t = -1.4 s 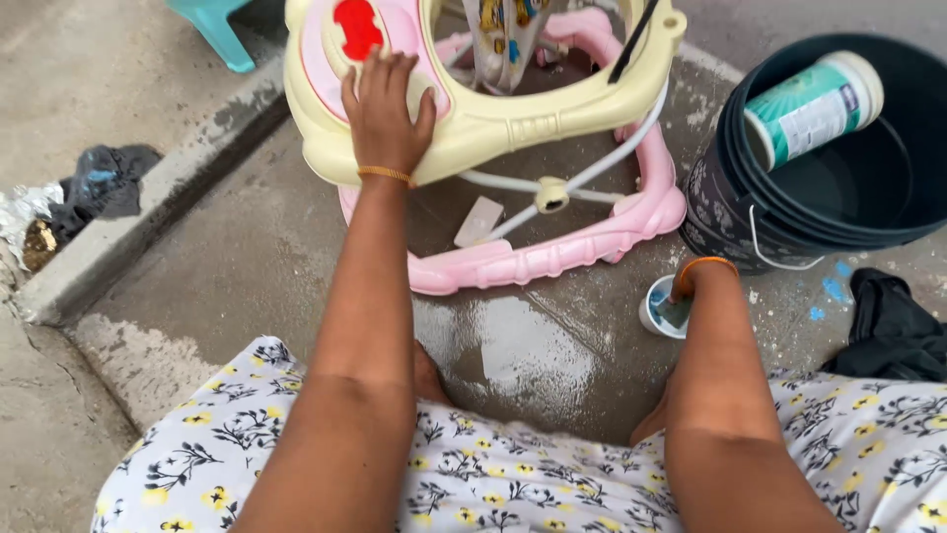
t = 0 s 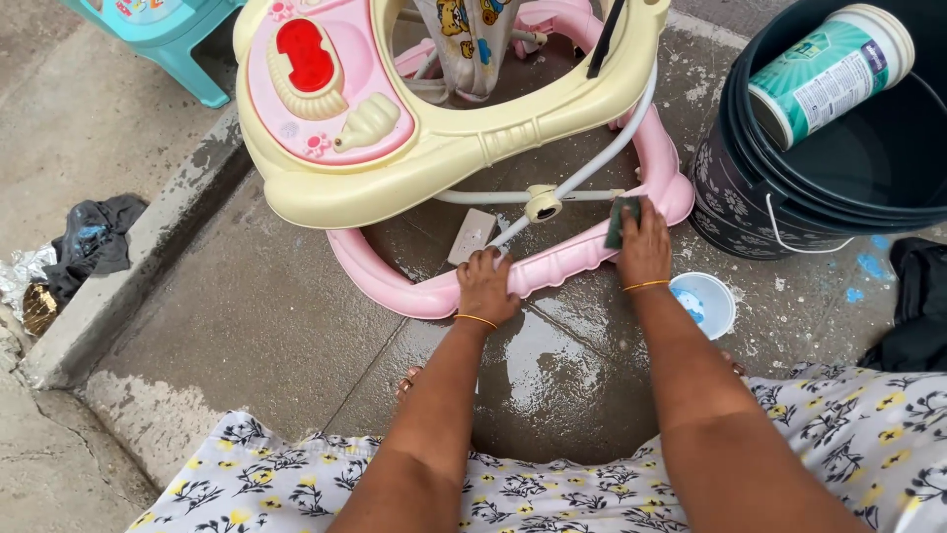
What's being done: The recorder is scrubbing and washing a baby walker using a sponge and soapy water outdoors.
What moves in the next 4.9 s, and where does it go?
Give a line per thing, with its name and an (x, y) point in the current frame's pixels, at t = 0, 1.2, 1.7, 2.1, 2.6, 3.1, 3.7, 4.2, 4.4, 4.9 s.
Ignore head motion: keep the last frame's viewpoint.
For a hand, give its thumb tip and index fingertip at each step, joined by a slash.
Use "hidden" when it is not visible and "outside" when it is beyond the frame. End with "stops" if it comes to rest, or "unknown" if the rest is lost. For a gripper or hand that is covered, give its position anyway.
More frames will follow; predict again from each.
green scouring sponge: (621, 219) (639, 229) (621, 225) (540, 269) (546, 279) (496, 277) (438, 275) (473, 256) (439, 268) (544, 250)
left hand: (511, 298)/(508, 254) (540, 284)/(538, 255) (526, 270)/(537, 256) (500, 248)/(517, 241) (490, 251)/(497, 245) (423, 257)/(446, 260) (419, 254)/(448, 248) (424, 257)/(441, 247) (407, 250)/(432, 242) (457, 262)/(446, 260)
right hand: (629, 233)/(627, 205) (626, 244)/(643, 219) (609, 244)/(609, 224) (545, 293)/(539, 284) (548, 291)/(545, 284) (455, 321)/(451, 316) (443, 298)/(437, 288) (463, 285)/(455, 259) (444, 294)/(428, 273) (544, 257)/(538, 247)

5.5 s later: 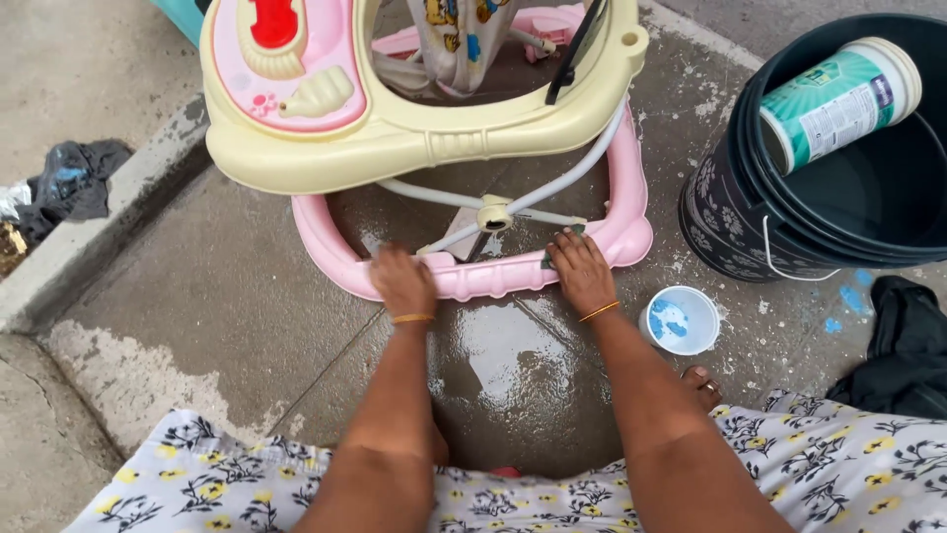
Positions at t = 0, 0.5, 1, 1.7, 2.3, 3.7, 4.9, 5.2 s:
pink and cream baby walker: (436, 136) (439, 133) (395, 134) (391, 148) (383, 145) (388, 139) (387, 146) (375, 145)
green scouring sponge: (562, 244) (550, 247) (578, 296) (578, 296) (562, 299) (523, 255) (507, 284) (487, 253)
left hand: (422, 261)/(401, 248) (531, 270)/(533, 247) (458, 302)/(438, 253) (464, 312)/(432, 253) (465, 311)/(433, 259) (484, 257)/(475, 253) (457, 260)/(455, 265) (436, 261)/(431, 267)
right hand: (559, 262)/(550, 243) (542, 263)/(547, 240) (552, 265)/(558, 261) (580, 241)/(582, 243) (566, 299)/(599, 279) (517, 277)/(518, 266) (493, 312)/(499, 298) (490, 274)/(475, 254)

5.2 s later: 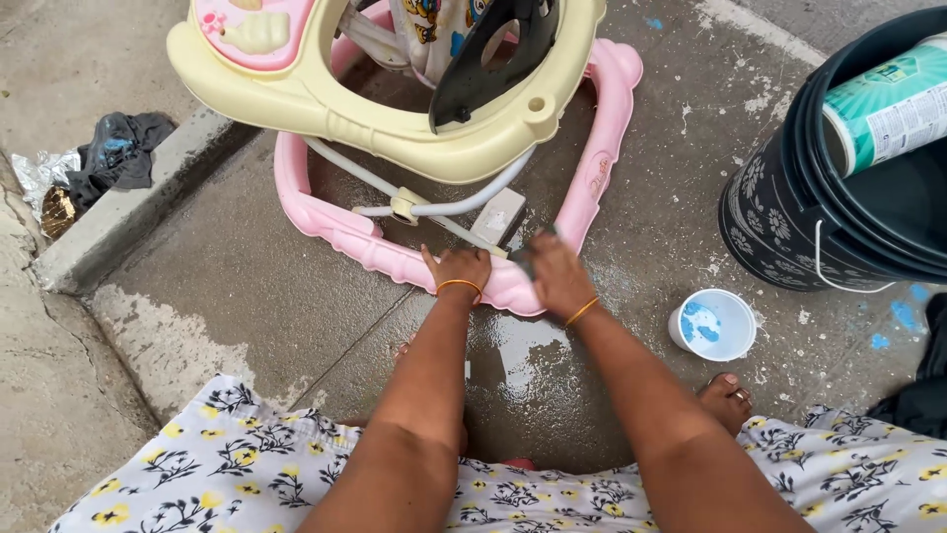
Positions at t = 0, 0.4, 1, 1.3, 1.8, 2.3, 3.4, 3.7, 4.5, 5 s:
pink and cream baby walker: (422, 133) (426, 135) (415, 137) (414, 146) (488, 132) (532, 139) (556, 152) (534, 152) (540, 147) (524, 141)
green scouring sponge: (533, 252) (566, 227) (548, 238) (563, 203) (593, 211) (520, 271) (545, 274) (517, 273) (534, 269) (576, 269)
left hand: (477, 256)/(471, 262) (510, 262)/(500, 254) (524, 270)/(517, 282) (486, 280)/(483, 285) (461, 266)/(455, 270) (450, 254)/(451, 261) (441, 241)/(462, 237) (434, 239)/(455, 234) (438, 239)/(457, 232) (443, 232)/(436, 237)
right hand: (534, 274)/(520, 252) (551, 248)/(548, 224) (524, 266)/(532, 250) (547, 226)/(544, 218) (577, 227)/(577, 214) (540, 283)/(509, 273) (556, 286)/(546, 259) (527, 288)/(514, 256) (538, 289)/(531, 259) (599, 281)/(572, 253)

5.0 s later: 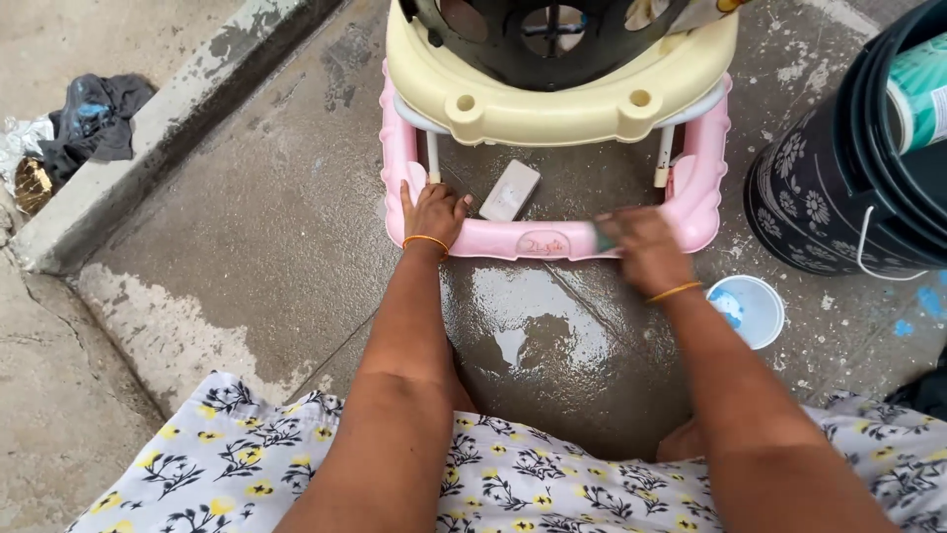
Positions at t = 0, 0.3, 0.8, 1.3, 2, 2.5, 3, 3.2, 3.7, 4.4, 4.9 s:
pink and cream baby walker: (555, 101) (543, 94) (547, 92) (511, 90) (503, 86) (513, 76) (506, 82) (508, 86) (503, 100) stops
green scouring sponge: (608, 235) (601, 227) (629, 229) (565, 243) (592, 267) (737, 300) (725, 305) (757, 271) (625, 234) (626, 254) (639, 242)
left hand: (466, 197)/(457, 202) (474, 201)/(464, 208) (529, 215)/(527, 216) (481, 209)/(487, 214) (550, 217)/(535, 221) (555, 217)/(540, 221) (551, 222)/(537, 222) (552, 220)/(537, 223) (550, 225)/(534, 230) stops
right hand: (629, 249)/(603, 220) (592, 246)/(595, 214) (630, 244)/(627, 210) (568, 262)/(562, 225) (602, 277)/(590, 261) (732, 297)/(738, 287) (737, 314)/(741, 296) (758, 272)/(765, 256) (640, 237)/(640, 229) (619, 259)/(636, 251) (641, 241)/(651, 241)

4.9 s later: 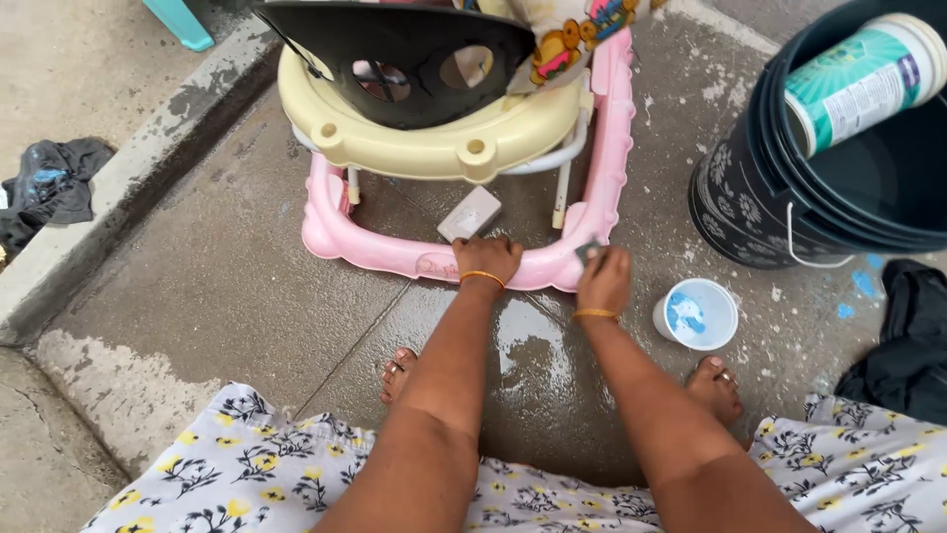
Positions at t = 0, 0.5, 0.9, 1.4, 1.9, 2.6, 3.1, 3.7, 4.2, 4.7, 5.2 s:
pink and cream baby walker: (451, 130) (451, 122) (456, 123) (436, 130) (414, 132) (465, 139) (480, 143) (473, 148) (471, 145) (474, 145) (459, 126)
green scouring sponge: (590, 255) (568, 207) (536, 247) (511, 263) (520, 268) (475, 264) (480, 278) (495, 279) (541, 267) (570, 250) (603, 190)
left hand: (513, 242)/(501, 253) (491, 241)/(486, 254) (491, 242)/(486, 253) (451, 238)/(453, 252) (489, 222)/(483, 227) (463, 243)/(461, 249) (463, 244)/(461, 248) (459, 245)/(458, 246) (459, 246)/(459, 248) (460, 245)/(460, 247) (460, 230)/(458, 229)
right hand: (592, 253)/(601, 252) (570, 225)/(573, 198) (532, 273)/(531, 243) (524, 283)/(500, 260) (521, 297)/(512, 262) (478, 276)/(475, 255) (496, 294)/(471, 278) (497, 295)/(486, 284) (537, 273)/(545, 267) (568, 256)/(572, 251) (604, 199)/(608, 193)

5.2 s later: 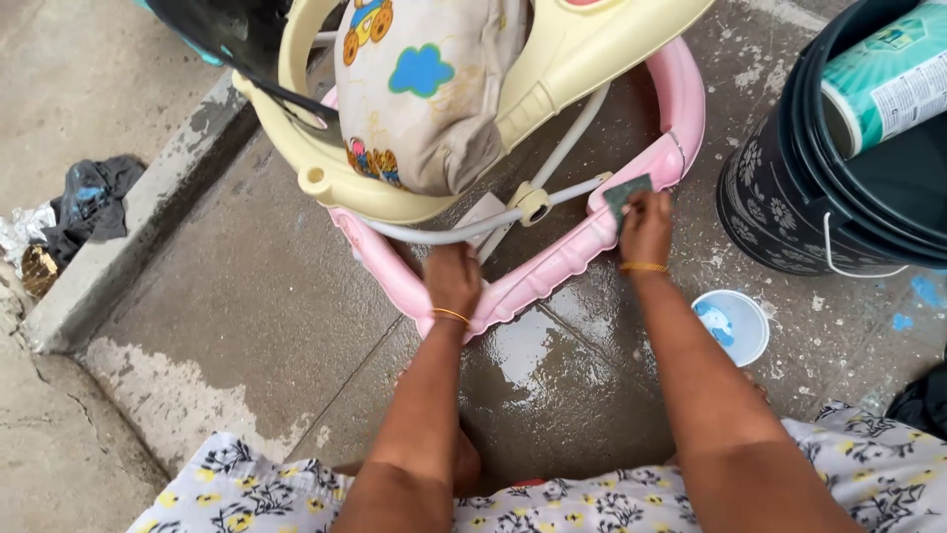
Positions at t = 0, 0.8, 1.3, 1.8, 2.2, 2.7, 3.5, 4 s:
pink and cream baby walker: (466, 141) (465, 129) (484, 134) stops
green scouring sponge: (627, 198) (555, 228) (566, 230) (655, 199) (596, 236) (594, 259) (597, 254) (560, 271)
left hand: (471, 250)/(469, 248) (492, 261)/(481, 263) (492, 257)/(480, 268) (488, 259)/(479, 264) stops
right hand: (629, 208)/(633, 202) (529, 260)/(524, 243) (556, 264)/(553, 232) (640, 229)/(656, 193) (593, 277)/(585, 237) (586, 290)/(584, 255) (585, 293)/(591, 251) (564, 286)/(553, 257)

